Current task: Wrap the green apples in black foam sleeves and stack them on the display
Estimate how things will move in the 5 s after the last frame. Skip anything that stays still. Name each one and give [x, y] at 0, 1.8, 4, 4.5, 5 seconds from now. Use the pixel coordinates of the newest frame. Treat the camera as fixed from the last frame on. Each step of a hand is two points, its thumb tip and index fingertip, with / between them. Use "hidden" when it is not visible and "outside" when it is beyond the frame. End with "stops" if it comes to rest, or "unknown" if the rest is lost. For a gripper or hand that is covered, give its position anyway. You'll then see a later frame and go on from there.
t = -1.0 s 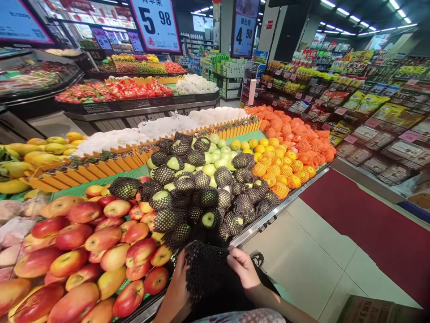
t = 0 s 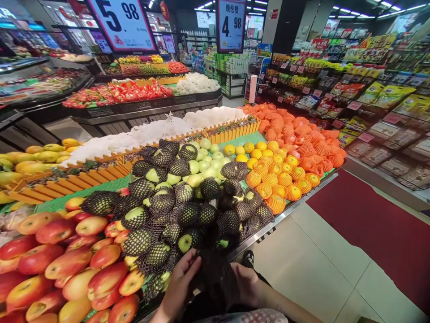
black foam sleeve: [216, 278] [263, 215] [254, 204] [260, 209] [259, 203]
green apple: hidden [241, 200] [252, 202] [255, 202] [255, 200]
left hand: [202, 258]/[206, 260] [232, 197]/[251, 198] unknown
right hand: [234, 268]/[223, 277] [260, 211]/[257, 211] [272, 203]/[262, 202] [260, 191]/[261, 196] [261, 191]/[250, 193]

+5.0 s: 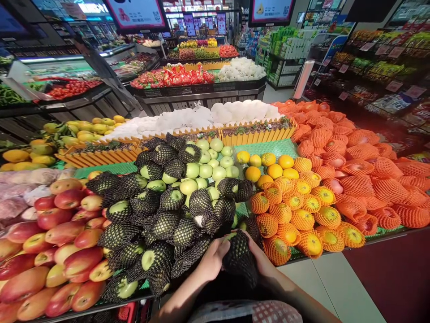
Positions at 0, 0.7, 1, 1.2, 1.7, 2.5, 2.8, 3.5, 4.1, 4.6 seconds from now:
black foam sleeve: [240, 257] [237, 255] [236, 259] [230, 261] [238, 239] [240, 252] [242, 259] [238, 238] [233, 235] [231, 236]
green apple: [236, 249] [234, 250] [235, 255] [229, 259] [238, 239] [240, 250] [242, 259] [240, 238] [234, 238] [231, 236]
left hand: [236, 242]/[242, 240] [230, 245]/[232, 245] [229, 248]/[221, 251] [231, 242]/[220, 237] [237, 262]/[235, 220] [236, 274]/[239, 229] [235, 280]/[239, 227] [232, 246]/[230, 221] [231, 247]/[231, 219] [234, 258]/[229, 214]
right hand: [249, 240]/[236, 233] [242, 244]/[236, 231] [238, 258]/[230, 239] [237, 248]/[229, 240] [251, 225]/[250, 223] [248, 223]/[248, 228] [240, 232]/[242, 228] [238, 250]/[241, 220] [247, 245]/[238, 222] [250, 233]/[237, 220]

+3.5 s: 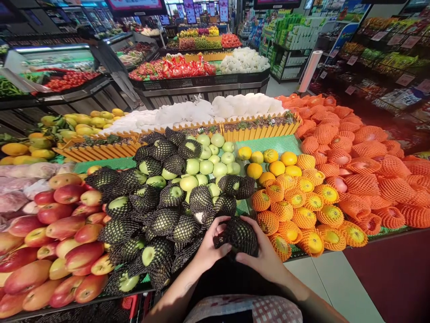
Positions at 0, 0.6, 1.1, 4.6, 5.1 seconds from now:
green apple: [240, 238] [234, 237] [231, 235] hidden hidden
left hand: [232, 246]/[230, 219] [231, 246]/[231, 217] [233, 258]/[230, 212] unknown
right hand: [239, 250]/[241, 219] [248, 245]/[239, 221] [250, 233]/[237, 219] [158, 288]/[170, 281] [136, 287]/[149, 281]

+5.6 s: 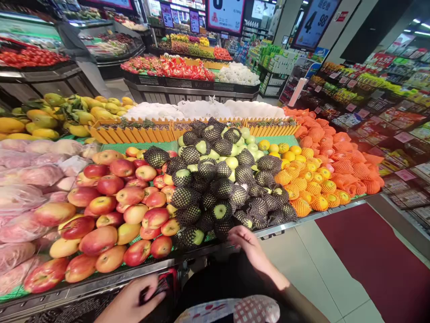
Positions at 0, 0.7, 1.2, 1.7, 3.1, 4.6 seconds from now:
black foam sleeve: hidden [245, 259] [259, 237] [295, 233] [311, 189] [301, 204]
left hand: [176, 283]/[155, 296] [232, 244]/[229, 251] [250, 242]/[244, 245] [281, 220]/[276, 218] [278, 170]/[262, 162] [275, 197]/[276, 191]
right hand: [232, 235]/[229, 235] [252, 251]/[251, 247] [287, 234]/[265, 233] [313, 231]/[290, 217] [317, 186]/[308, 185] [303, 209]/[303, 206]

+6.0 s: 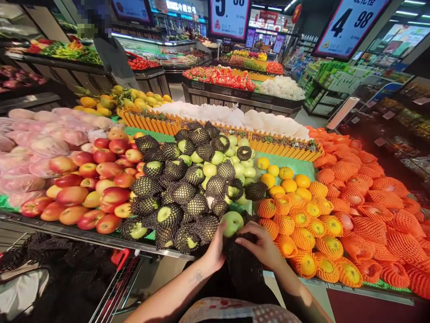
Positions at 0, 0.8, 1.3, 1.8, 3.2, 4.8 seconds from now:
black foam sleeve: [243, 263] [175, 272] [154, 250] [158, 220] hidden hidden
green apple: [232, 224] [167, 259] [155, 242] [159, 222] hidden hidden
green apple in black sleeve: [256, 191] [256, 191] [256, 191] [256, 191] [261, 189] [250, 200]
left hand: [227, 221]/[239, 221] [152, 300]/[192, 256] [147, 236]/[165, 235] [148, 198]/[161, 211] unknown
right hand: [237, 238]/[237, 237] [164, 257]/[170, 254] [166, 229]/[171, 232] [173, 219]/[182, 225] [256, 184]/[270, 187] [214, 190]/[205, 186]

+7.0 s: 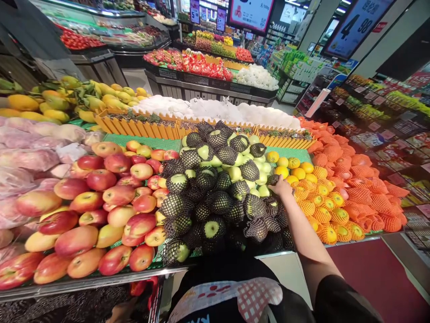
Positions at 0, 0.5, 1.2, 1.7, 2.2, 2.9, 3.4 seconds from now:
black foam sleeve: hidden hidden [271, 264] [281, 294] [283, 291] [326, 254] [351, 280]
right hand: [269, 185]/[280, 176] [274, 178]/[281, 167] [268, 249]/[255, 233] [305, 251]/[281, 243] [282, 266]/[274, 265] [340, 237]/[331, 244] [358, 283]/[342, 267]

